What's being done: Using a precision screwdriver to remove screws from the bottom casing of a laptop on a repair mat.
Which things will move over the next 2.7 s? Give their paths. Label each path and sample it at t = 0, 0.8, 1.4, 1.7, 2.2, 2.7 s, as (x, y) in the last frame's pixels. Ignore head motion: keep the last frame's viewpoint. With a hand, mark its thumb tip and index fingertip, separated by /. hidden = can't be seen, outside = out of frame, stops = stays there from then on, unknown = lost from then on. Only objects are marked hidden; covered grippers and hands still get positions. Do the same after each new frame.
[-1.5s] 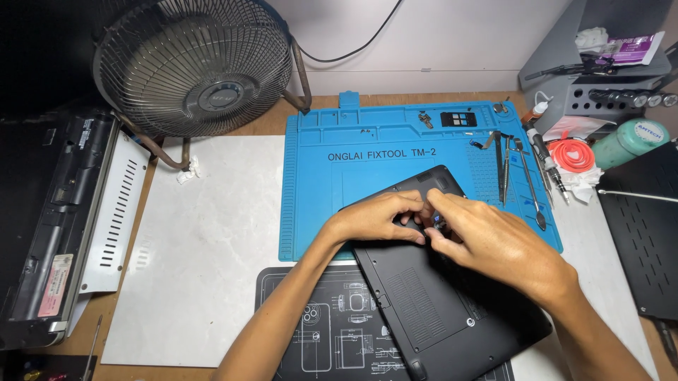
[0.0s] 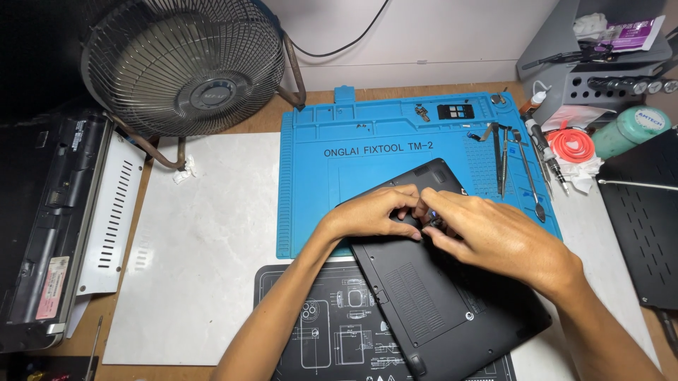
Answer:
precision screwdriver: (432, 218) (444, 199) (471, 171) (479, 169) (496, 164) (495, 177)
left hand: (420, 239)/(418, 228) (413, 209)/(411, 212) (347, 123)/(352, 129) (405, 155)/(396, 154) (452, 171)/(419, 169) (415, 165)/(378, 172)
right hand: (430, 234)/(441, 226) (438, 215)/(439, 200) (453, 181)/(459, 175) (473, 177)/(479, 166) (481, 173)/(494, 180) (468, 189)/(486, 204)

